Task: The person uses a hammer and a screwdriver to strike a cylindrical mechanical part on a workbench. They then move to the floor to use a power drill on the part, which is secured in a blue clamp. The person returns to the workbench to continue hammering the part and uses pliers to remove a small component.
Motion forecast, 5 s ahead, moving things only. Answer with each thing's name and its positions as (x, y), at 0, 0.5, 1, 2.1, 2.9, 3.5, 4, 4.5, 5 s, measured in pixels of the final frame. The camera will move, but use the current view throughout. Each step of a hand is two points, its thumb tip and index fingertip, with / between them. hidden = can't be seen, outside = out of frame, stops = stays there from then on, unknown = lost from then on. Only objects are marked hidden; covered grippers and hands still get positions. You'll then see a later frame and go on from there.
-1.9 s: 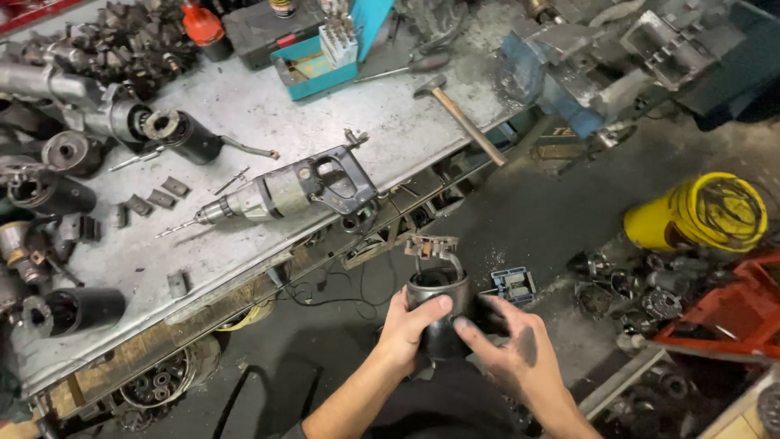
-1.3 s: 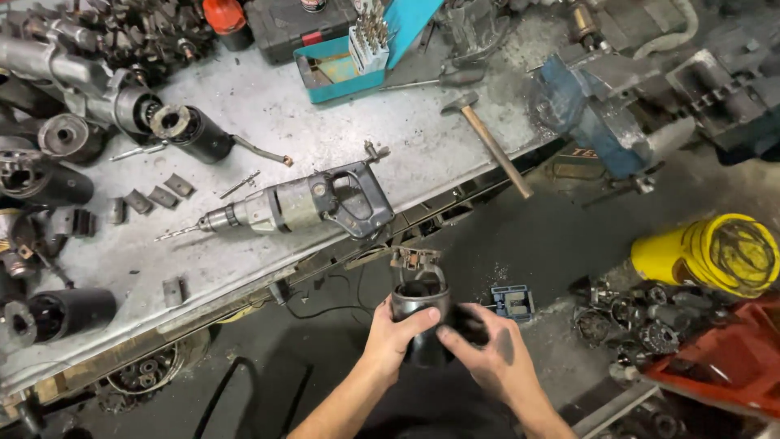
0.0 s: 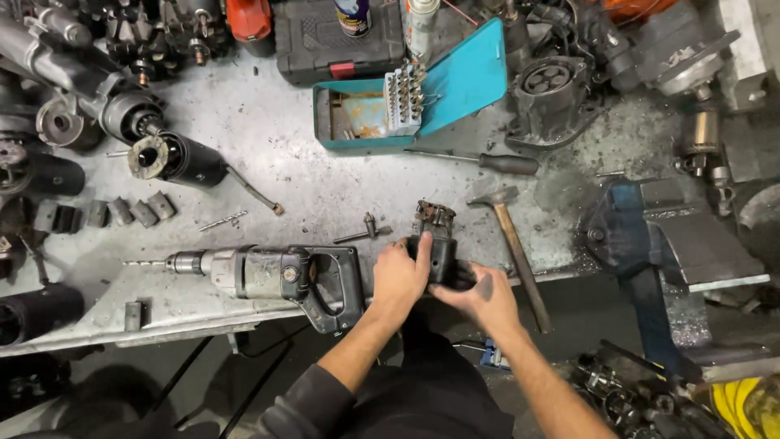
black cylindrical motor housing: (435, 251) (405, 268) stops
wooden-handled hammer: (516, 249) (511, 243) (528, 252) (538, 361) (531, 378) (561, 378) outside (526, 391) outside
screwdriver with black and red handle: (479, 160) (479, 160) (484, 158) (374, 207) (423, 247) (466, 274) (471, 284) (474, 314) (482, 288)
left hand: (427, 236)/(410, 249) (374, 224)/(363, 217) (482, 189)/(475, 180) (366, 232)/(392, 220) (412, 273)/(435, 262) (471, 315)/(485, 288) (469, 322)/(490, 294) (461, 352)/(488, 332) (469, 327)/(497, 302)
right hand: (435, 291)/(455, 273) (507, 274)/(530, 263) (531, 293)/(555, 283) (504, 397)/(505, 393) (498, 408)/(498, 408) (518, 435)/(549, 431) outside outside outside

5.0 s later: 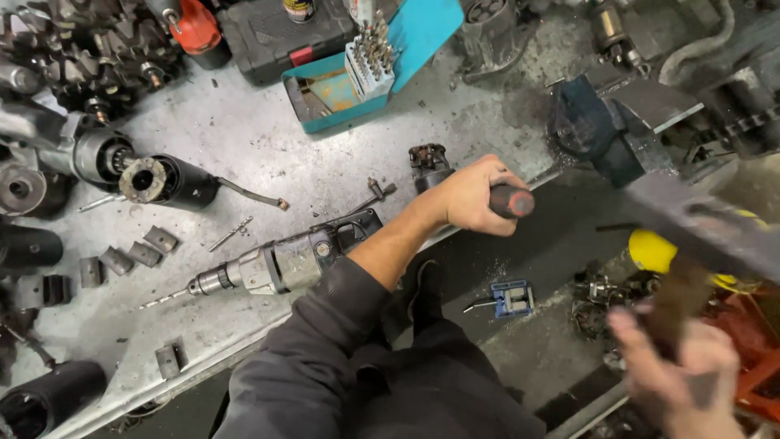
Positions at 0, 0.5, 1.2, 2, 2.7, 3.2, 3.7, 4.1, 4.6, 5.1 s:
wooden-handled hammer: (685, 283) (611, 231) (604, 245) (588, 256) (581, 258) (577, 257) (626, 235) (578, 244) (578, 239) (568, 241)
screwdriver with black and red handle: (502, 200) (506, 181) (432, 131) (457, 142) (460, 158) (458, 160) (463, 162) (460, 162) (451, 161) (453, 162)
left hand: (507, 230)/(523, 199) (515, 207)/(526, 173) (466, 128)/(455, 137) (482, 144)/(480, 136) (493, 159)/(477, 146) (491, 163)/(476, 149) (495, 170)/(483, 152) (493, 169)/(479, 152) (485, 157)/(471, 155) (485, 159)/(472, 156)
right hand: (625, 319)/(632, 315) (608, 320)/(600, 297) (586, 293)/(596, 301) (580, 305)/(587, 308) (575, 308)/(586, 308) (574, 307)/(582, 311) (603, 299)/(620, 285) (578, 297)/(596, 282) (575, 295)/(590, 281) (569, 293)/(590, 282)

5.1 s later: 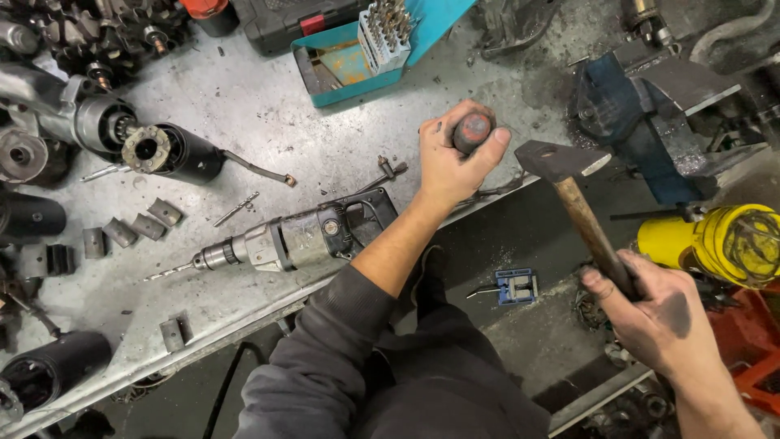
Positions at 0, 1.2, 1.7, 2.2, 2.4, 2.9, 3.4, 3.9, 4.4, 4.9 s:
wooden-handled hammer: (586, 222) (773, 182) (618, 150) (591, 173) (757, 156) (615, 147) (568, 176) (774, 146) (644, 144) (564, 178)
screwdriver with black and red handle: (469, 135) (500, 137) (503, 130) (500, 126) (497, 126) (496, 123) (498, 126) (504, 128) stops
left hand: (504, 132)/(489, 129) (532, 136)/(516, 132) (535, 133)/(514, 112) (535, 126)/(516, 117) (528, 125)/(509, 120) (531, 122)/(512, 115) (527, 129)/(510, 113) (534, 130)/(517, 122) (538, 132)/(522, 110) (541, 134)/(525, 126)
right hand: (585, 276)/(607, 266) (667, 230)/(663, 245) (616, 244)/(628, 261) (639, 244)/(653, 264) (654, 225)/(676, 254) (618, 240)/(637, 266) (602, 256)/(598, 256) (670, 209)/(678, 225) (607, 251)/(625, 267) (581, 238)/(604, 259)

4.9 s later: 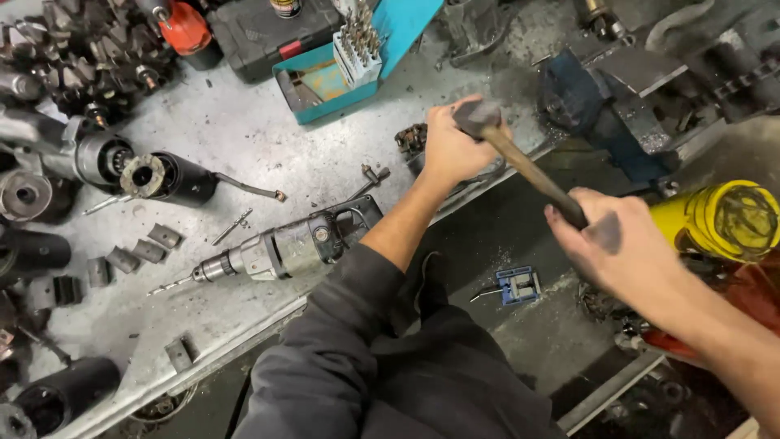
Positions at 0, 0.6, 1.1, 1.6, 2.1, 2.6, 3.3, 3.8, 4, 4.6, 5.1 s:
black cylindrical motor housing: (417, 159) (417, 159) (417, 159) (417, 159) (417, 159) (417, 159) (417, 159) (417, 159) (417, 159) (474, 105) (435, 120)
wooden-handled hammer: (522, 165) (559, 134) (565, 151) (685, 103) (602, 161) outside (768, 108) outside (598, 137) (493, 131) (495, 127)
screwdriver with black and red handle: (470, 124) (475, 128) (477, 127) (478, 124) (483, 124) (488, 120) (490, 119) (484, 120) (490, 123) (456, 179) (463, 151)
left hand: (501, 130)/(487, 124) (503, 132)/(490, 125) (504, 132)/(491, 126) (504, 132)/(488, 116) (511, 123)/(497, 120) (515, 124)/(498, 117) (514, 129)/(501, 117) (511, 125)/(496, 116) (518, 128)/(502, 122) (464, 194)/(474, 142) (451, 198)/(459, 156)
right hand: (544, 217)/(567, 234) (568, 217)/(591, 239) (592, 195)/(615, 230) (614, 196)/(631, 226) (586, 233)/(604, 254) (721, 213)/(711, 200) (684, 198)/(673, 203) (705, 207)/(698, 214) (570, 195)/(592, 204) (511, 162)/(528, 149) (436, 164)/(448, 146)

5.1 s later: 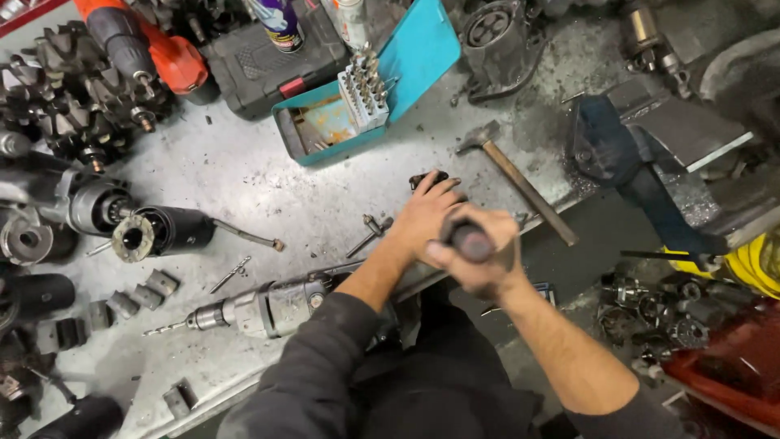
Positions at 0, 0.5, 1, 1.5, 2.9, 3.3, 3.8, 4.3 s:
black cylindrical motor housing: (436, 210) (453, 228) stops
screwdriver with black and red handle: (467, 239) (517, 215) (648, 225) (572, 230) (519, 231) (515, 230) (562, 236) (593, 251)
left hand: (458, 257)/(469, 212) (461, 262)/(468, 207) (458, 266)/(466, 201) (451, 273)/(460, 198) (459, 271)/(452, 198) (461, 270)/(451, 197) (454, 274)/(443, 196) (462, 267)/(440, 205)
right hand: (435, 252)/(450, 231) (489, 227)/(496, 221) (642, 220)/(652, 211) (610, 241)/(613, 239) (573, 247)/(553, 245) (572, 220)/(545, 224) (657, 233)/(608, 234) (709, 243)/(645, 253)

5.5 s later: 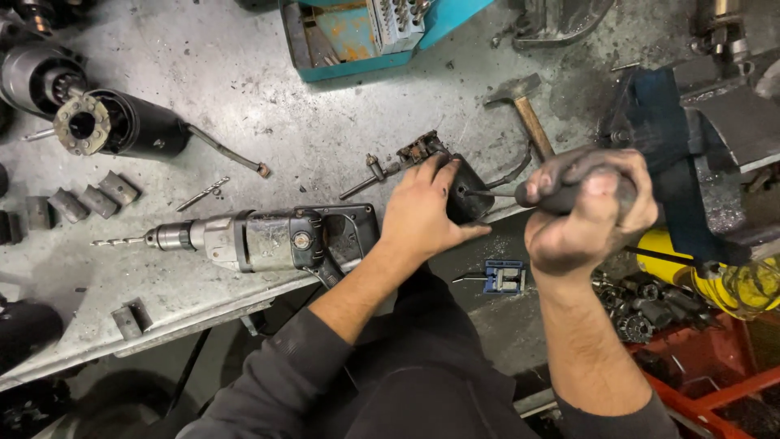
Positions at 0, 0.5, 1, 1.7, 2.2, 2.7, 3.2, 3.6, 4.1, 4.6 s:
black cylindrical motor housing: (458, 189) (439, 183) stops
wooden-handled hammer: (535, 129) (535, 129) (534, 114) (678, 219) outside outside (748, 240) (760, 266) (746, 252) (709, 263)
screwdriver with black and red handle: (548, 195) (570, 177) (551, 161) (545, 165) (550, 170) (559, 183) (533, 180) (524, 161) (510, 152) (522, 197)
left hand: (485, 230)/(456, 155) (557, 215)/(594, 145) (596, 195)/(588, 170) (573, 200)/(576, 167) (574, 204)/(574, 175) (578, 216)/(582, 181) (535, 223)/(548, 184) (536, 200)/(537, 157) (534, 192)/(523, 165) (548, 189)/(547, 183)
right hand: (605, 173)/(579, 174) (623, 163)/(617, 141) (567, 179)/(584, 179) (713, 325)/(698, 335) (698, 335)/(678, 349) (660, 362)/(686, 368) (675, 367)/(691, 373) (660, 372)/(681, 385) (657, 366)/(665, 372) (652, 347)/(653, 368)

